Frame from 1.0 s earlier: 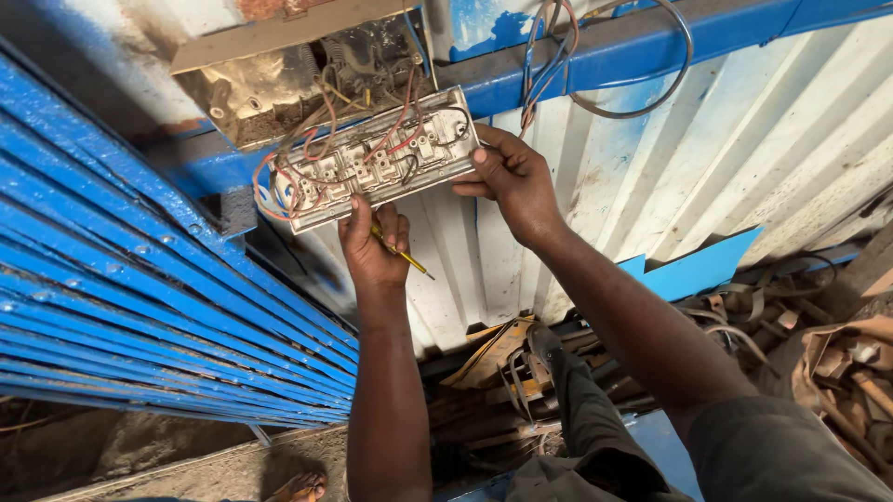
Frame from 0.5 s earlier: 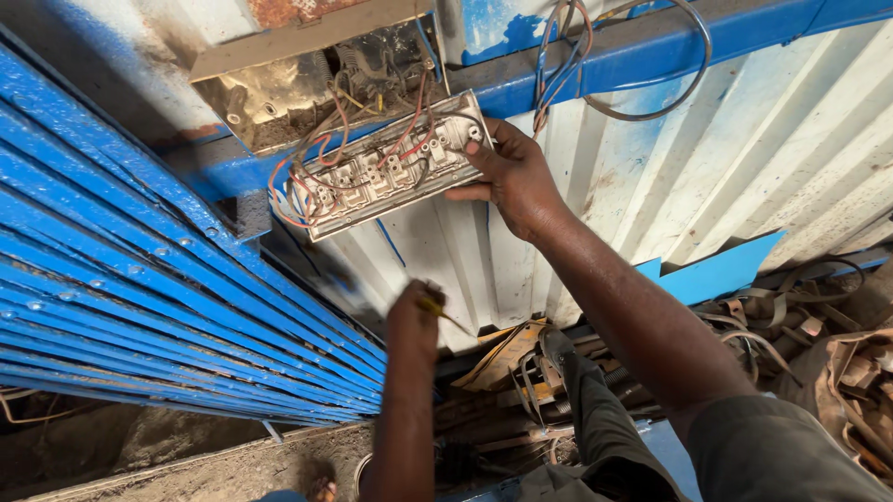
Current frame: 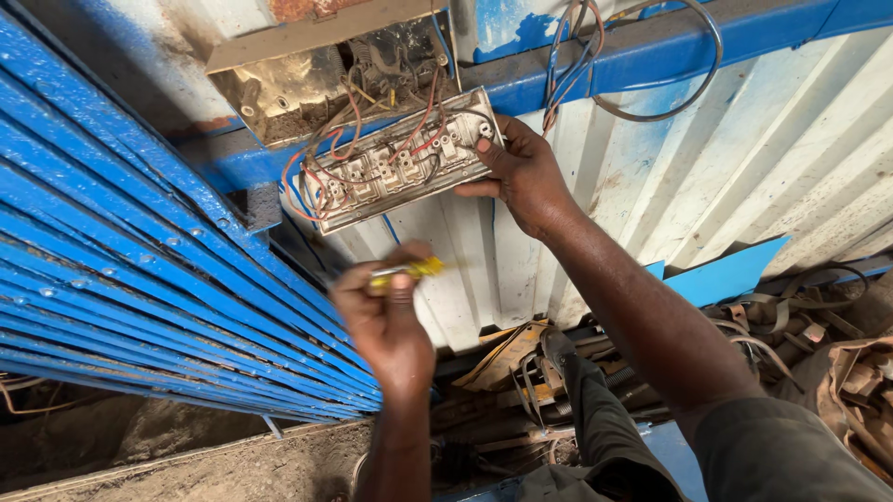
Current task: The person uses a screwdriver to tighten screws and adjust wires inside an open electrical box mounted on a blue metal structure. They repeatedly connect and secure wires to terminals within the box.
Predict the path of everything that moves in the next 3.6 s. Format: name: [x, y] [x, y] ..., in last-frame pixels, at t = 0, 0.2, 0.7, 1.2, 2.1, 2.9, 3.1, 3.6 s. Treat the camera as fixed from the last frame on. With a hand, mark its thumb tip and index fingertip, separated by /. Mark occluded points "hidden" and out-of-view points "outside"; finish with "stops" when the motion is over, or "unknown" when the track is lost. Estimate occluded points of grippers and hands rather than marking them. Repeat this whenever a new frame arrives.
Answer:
white switchboard panel with wires: [402, 160] [404, 157] [405, 160] [407, 160] [421, 156] [430, 155] [428, 157] [414, 159]
yellow screwdriver: [412, 271] [357, 184] [347, 135] [371, 140] [430, 114] [445, 123] [439, 111] [448, 102]
left hand: [405, 273]/[383, 264] [357, 212]/[325, 214] [349, 138]/[324, 134] [365, 146]/[340, 140] [448, 109]/[423, 47] [463, 115]/[431, 53] [457, 112]/[435, 43] [467, 108]/[450, 37]

